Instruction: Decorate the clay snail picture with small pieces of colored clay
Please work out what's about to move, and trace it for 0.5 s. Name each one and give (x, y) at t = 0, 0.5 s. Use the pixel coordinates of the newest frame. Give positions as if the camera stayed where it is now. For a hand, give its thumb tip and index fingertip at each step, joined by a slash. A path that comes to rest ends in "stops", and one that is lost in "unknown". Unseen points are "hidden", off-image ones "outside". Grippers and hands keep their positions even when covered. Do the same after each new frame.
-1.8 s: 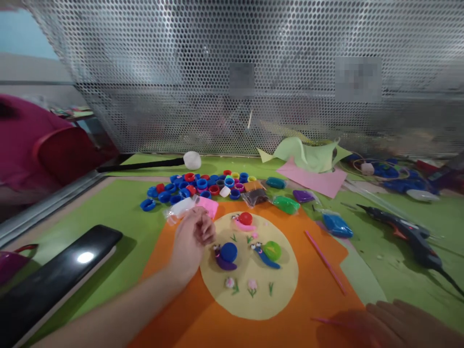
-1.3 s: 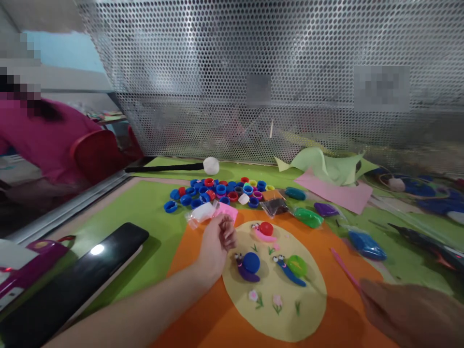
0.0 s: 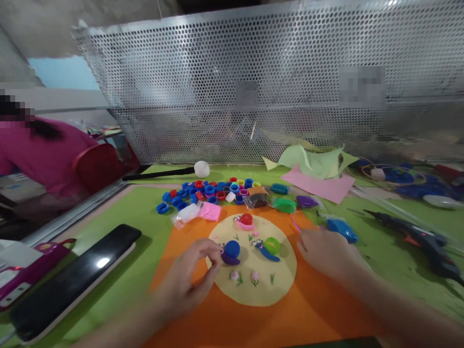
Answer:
left hand: (215, 270)/(220, 259) (214, 272)/(232, 262)

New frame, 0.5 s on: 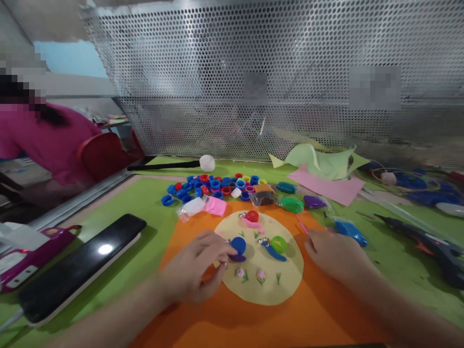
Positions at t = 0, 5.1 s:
left hand: (220, 266)/(239, 257) (228, 274)/(229, 285)

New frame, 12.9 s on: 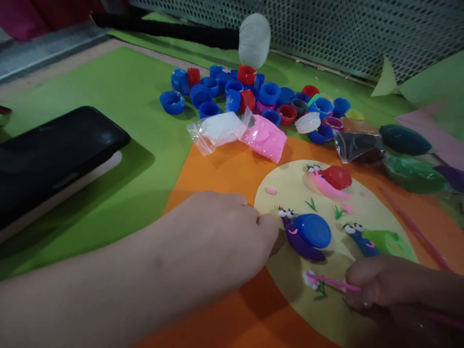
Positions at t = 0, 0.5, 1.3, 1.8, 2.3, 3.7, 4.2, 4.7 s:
left hand: (229, 246)/(248, 247) (244, 238)/(246, 246) (247, 236)/(236, 247) (298, 301)/(312, 346) (304, 328)/outside unknown

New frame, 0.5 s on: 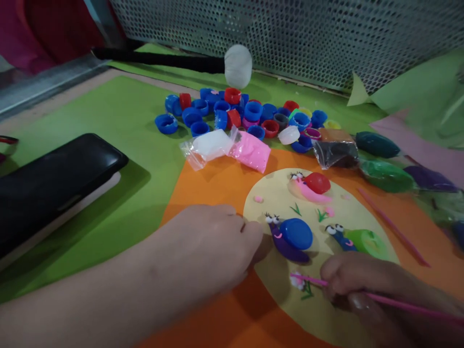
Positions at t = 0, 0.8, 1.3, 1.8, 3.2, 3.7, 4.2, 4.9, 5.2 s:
pink plastic sculpting tool: hidden outside (453, 335) (419, 290) (415, 297) hidden hidden (449, 275) hidden
white bottle cap: hidden hidden hidden hidden hidden hidden hidden (295, 115) (257, 198)
small piece of yellow clay: hidden hidden hidden hidden hidden hidden hidden (291, 117) (256, 203)
left hand: (238, 245)/(238, 253) (240, 243)/(230, 254) (277, 298)/(290, 337) (284, 322)/(331, 341) unknown

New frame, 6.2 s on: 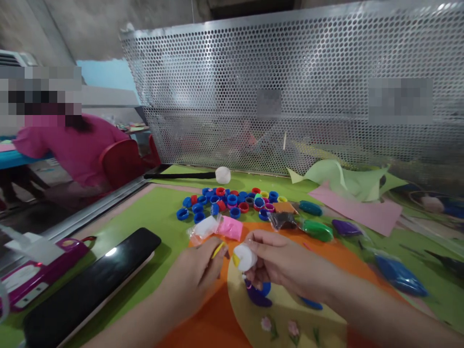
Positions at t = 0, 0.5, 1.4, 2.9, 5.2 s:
small piece of yellow clay: (218, 250) (225, 265) hidden hidden hidden
left hand: (223, 250)/(222, 267) (235, 267)/(227, 278) (216, 235)/(215, 258) unknown
right hand: (242, 242)/(247, 253) (241, 251)/(248, 261) (246, 240)/(251, 251) (250, 279)/(232, 268) (217, 214)/(208, 207)

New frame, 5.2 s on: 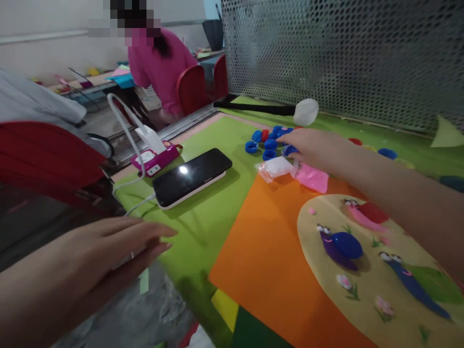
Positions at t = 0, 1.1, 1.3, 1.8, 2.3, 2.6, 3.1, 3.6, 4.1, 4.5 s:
blue bottle cap: (291, 152) (315, 187) (338, 204) (401, 235) (421, 263) (421, 270) (405, 276) (410, 305) (405, 312) (401, 288)
left hand: (180, 238)/(190, 226) (327, 209)/(297, 188) (342, 217)/(315, 208) (408, 237)/(357, 255) (419, 276)/(372, 276) (426, 297)/(356, 253) (379, 284)/(376, 238) unknown
right hand: (290, 152)/(281, 141) (323, 191)/(315, 167) (352, 218)/(347, 183) (380, 240)/(351, 202) (396, 273)/(382, 212) (390, 280)/(389, 221) (363, 289)/(381, 244) (370, 313)/(359, 269) (387, 345)/(371, 292) (384, 310)/(331, 246)

